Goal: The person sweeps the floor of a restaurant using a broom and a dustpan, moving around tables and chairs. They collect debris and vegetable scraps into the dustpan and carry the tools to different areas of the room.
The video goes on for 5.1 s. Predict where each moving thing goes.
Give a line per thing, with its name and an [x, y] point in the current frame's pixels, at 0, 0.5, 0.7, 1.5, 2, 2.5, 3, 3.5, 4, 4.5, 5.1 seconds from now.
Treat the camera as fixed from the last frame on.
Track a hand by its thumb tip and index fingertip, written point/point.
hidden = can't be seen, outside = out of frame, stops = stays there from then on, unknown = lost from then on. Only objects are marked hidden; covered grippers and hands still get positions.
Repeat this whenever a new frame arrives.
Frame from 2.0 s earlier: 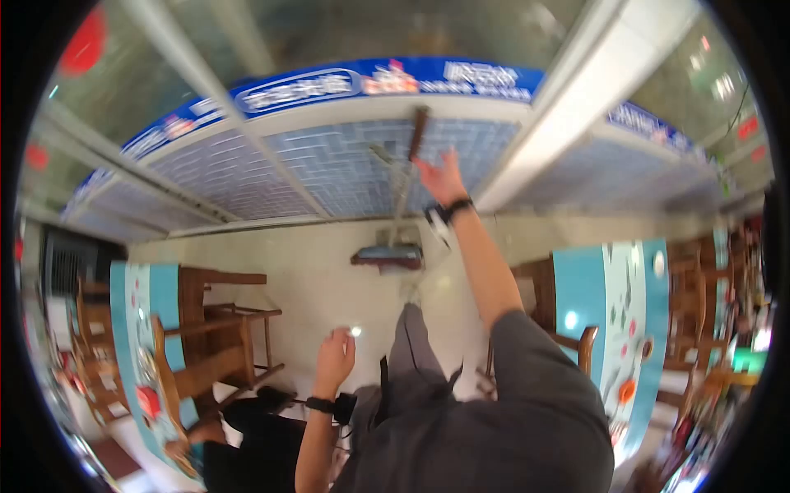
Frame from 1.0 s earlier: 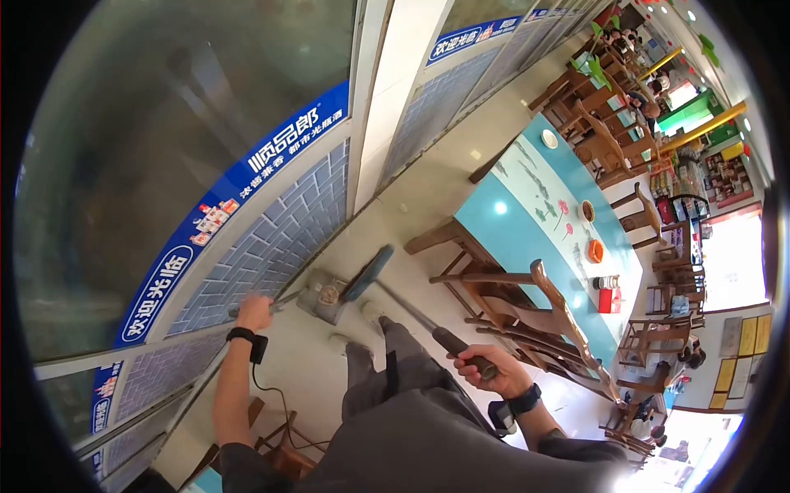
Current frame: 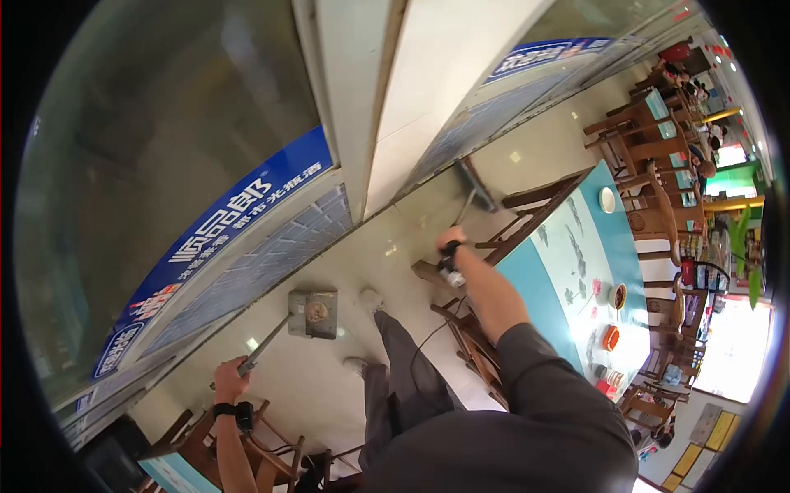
long-handled broom with blue head: [467, 206] [400, 306] [367, 356] [272, 466] [239, 397] [314, 408] [298, 419] [423, 440] [420, 421] [465, 434] [476, 429]
gray long-handled dustpan: [311, 314] [310, 347] [301, 372] [331, 422] [343, 402] [341, 404] [349, 407] [384, 424] [404, 423] [436, 435] [443, 444]
left hand: [249, 375]/[246, 361] [273, 412]/[265, 400] [288, 445]/[278, 437] outside/[359, 492] [378, 492]/[378, 492] [377, 487]/[375, 486] [394, 492]/[387, 491] [412, 489]/[414, 488] outside outside outside
right hand: [441, 248]/[444, 248] [389, 388]/[409, 365] [390, 411]/[395, 403] [320, 447]/[316, 445] [293, 382]/[274, 374] [390, 395]/[367, 387] [351, 404]/[335, 395] [474, 433]/[464, 422] [455, 409]/[446, 401] [493, 441]/[488, 433] [489, 436]/[488, 430]

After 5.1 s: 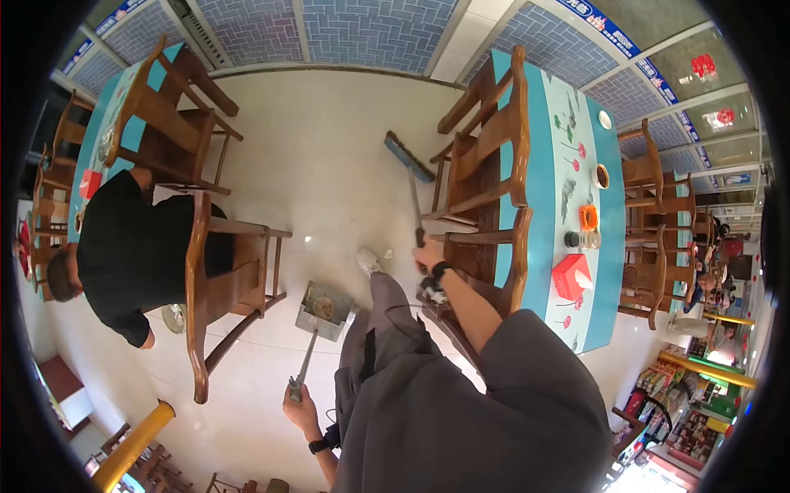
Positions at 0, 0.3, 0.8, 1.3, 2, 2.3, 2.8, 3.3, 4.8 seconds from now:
long-handled broom with blue head: [413, 192] [393, 224] [321, 108] [341, 185] [341, 211] [320, 158] [325, 156] [340, 195] [376, 360]
gray long-handled dustpan: [323, 312] [318, 292] [311, 256] [319, 294] [289, 329] [289, 323] [297, 320] [285, 313] [301, 367]
left hand: [304, 385]/[294, 382] [295, 372]/[288, 370] [325, 386]/[315, 383] [323, 395]/[309, 393] [309, 415]/[294, 410] [310, 416]/[296, 411] [309, 411]/[297, 407] [304, 413]/[294, 409] [288, 388]/[281, 384]
right hand: [414, 254]/[417, 244] [419, 276]/[418, 275] [339, 151]/[340, 140] [386, 246]/[381, 222] [384, 259]/[382, 255] [348, 194]/[350, 185] [372, 188]/[361, 171] [396, 233]/[387, 214] [441, 399]/[432, 375]

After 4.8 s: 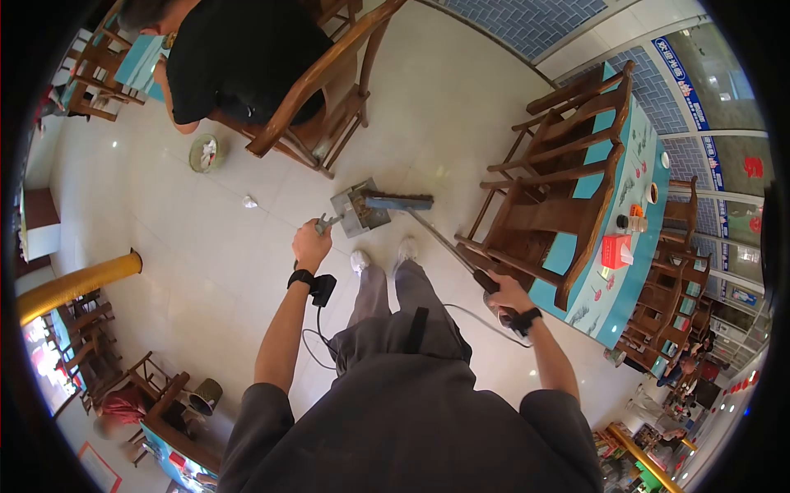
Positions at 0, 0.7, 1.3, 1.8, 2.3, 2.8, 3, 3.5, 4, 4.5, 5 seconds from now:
long-handled broom with blue head: [438, 235] [438, 262] [427, 269] [410, 269] [462, 238] [374, 270] [378, 285] [374, 318] [239, 267] [181, 302] [265, 372]
gray long-handled dustpan: [358, 210] [349, 224] [354, 229] [345, 239] [344, 233] [327, 238] [317, 241] [263, 300] [161, 294] [150, 288] [225, 296]
left hand: [329, 228]/[321, 223] [309, 228]/[305, 219] [304, 234]/[298, 225] [288, 237]/[283, 229] [276, 245]/[271, 235] [268, 246]/[263, 240] [275, 260]/[270, 262] [215, 331]/[211, 325] [148, 312]/[147, 313] [134, 299]/[135, 301] [164, 311]/[164, 314]
right hand: [490, 301]/[485, 275] [422, 298]/[425, 298] [463, 332]/[463, 325] [452, 314]/[452, 317] [441, 285]/[447, 279] [408, 329]/[407, 327] [424, 369]/[424, 365] [384, 363]/[389, 364] [269, 322]/[271, 308] [213, 345]/[217, 324] [272, 418]/[276, 416]

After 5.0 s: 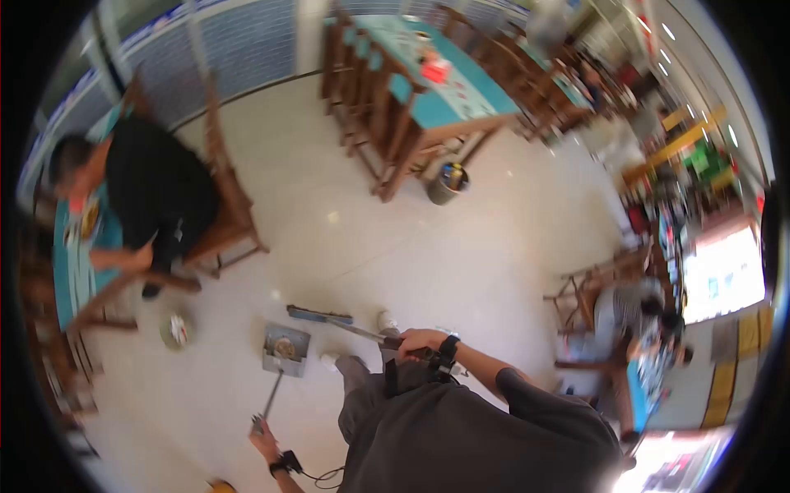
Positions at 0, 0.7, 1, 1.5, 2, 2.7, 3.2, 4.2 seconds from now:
long-handled broom with blue head: [355, 330] [528, 290] [541, 343] [499, 391] [556, 249] [599, 284] [620, 341] [584, 281]
gray long-handled dustpan: [285, 351] [443, 259] [482, 256] [492, 240] [475, 232] [513, 227] [552, 234] [564, 215]
left hand: [260, 419]/[265, 425] [378, 263]/[371, 272] [434, 209]/[420, 212] [455, 179]/[439, 175] [448, 168]/[432, 163] [481, 177]/[468, 175] [539, 166]/[532, 169] [542, 160]/[536, 161]
right hand: [403, 356]/[403, 354] [527, 343]/[527, 339] [522, 381]/[521, 386] [476, 368]/[478, 368] [540, 229]/[541, 232] [595, 294]/[595, 296] [610, 338]/[610, 341] [562, 269]/[567, 282]

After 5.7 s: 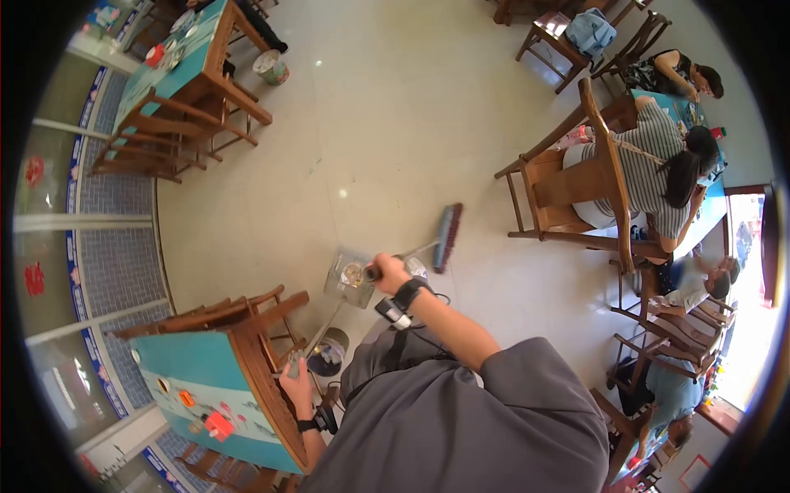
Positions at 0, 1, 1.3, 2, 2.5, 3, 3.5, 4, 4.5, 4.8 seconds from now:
long-handled broom with blue head: [420, 249] [505, 81] [553, 59] [594, 43] [592, 62] [590, 69] [579, 40] [581, 59] [570, 45] [558, 49]
gray long-handled dustpan: [351, 279] [381, 121] [419, 66] [481, 16] [505, 23] [513, 8] [500, 10] [501, 14] [510, 6] [499, 2]
left hand: [302, 359]/[295, 363] [311, 152]/[303, 162] [352, 63]/[336, 73] outside outside outside outside outside outside outside
right hand: [372, 272]/[376, 265] [490, 118]/[497, 120] [538, 72]/[542, 78] [584, 48]/[587, 51] [578, 69]/[586, 73] [569, 61]/[576, 73] [567, 37]/[568, 45] [554, 50]/[562, 61] [561, 44]/[562, 54] [536, 54]/[544, 60]

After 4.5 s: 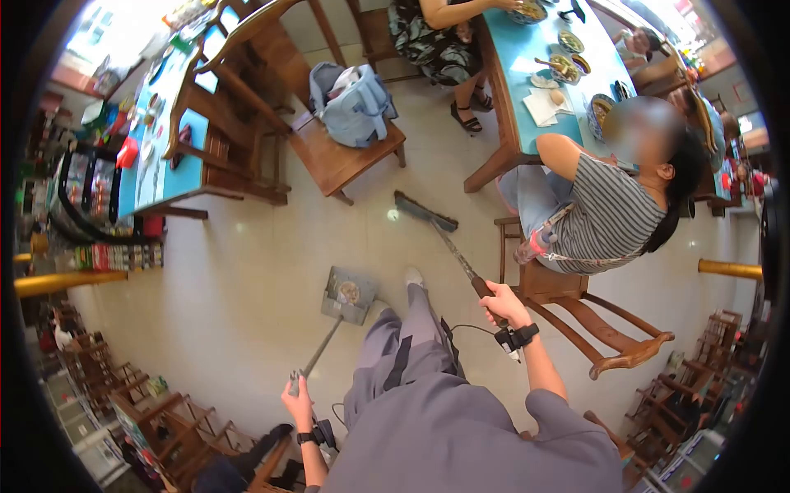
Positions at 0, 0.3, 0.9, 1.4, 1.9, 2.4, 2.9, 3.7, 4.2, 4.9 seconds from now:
long-handled broom with blue head: [452, 248] [423, 232] [405, 349] [378, 360] [345, 376] [339, 351] [283, 396] [154, 250] [176, 271] [207, 296]
gray long-handled dustpan: [347, 297] [342, 316] [307, 367] [300, 359] [291, 367] [276, 385] [279, 397] [263, 403] [266, 393] [270, 379]
left hand: [300, 378]/[301, 384] [304, 396]/[306, 397] [293, 399]/[288, 393] [280, 369]/[275, 362] [277, 375]/[271, 367] [269, 399]/[263, 396] [284, 419]/[280, 416] [295, 447]/[300, 447] unknown
right hand: [480, 302]/[479, 288] [448, 298]/[448, 276] [445, 405]/[453, 381] [375, 406]/[390, 385] [397, 410]/[397, 399] [367, 393]/[368, 377] [337, 421]/[328, 398] [176, 260]/[175, 259] unknown

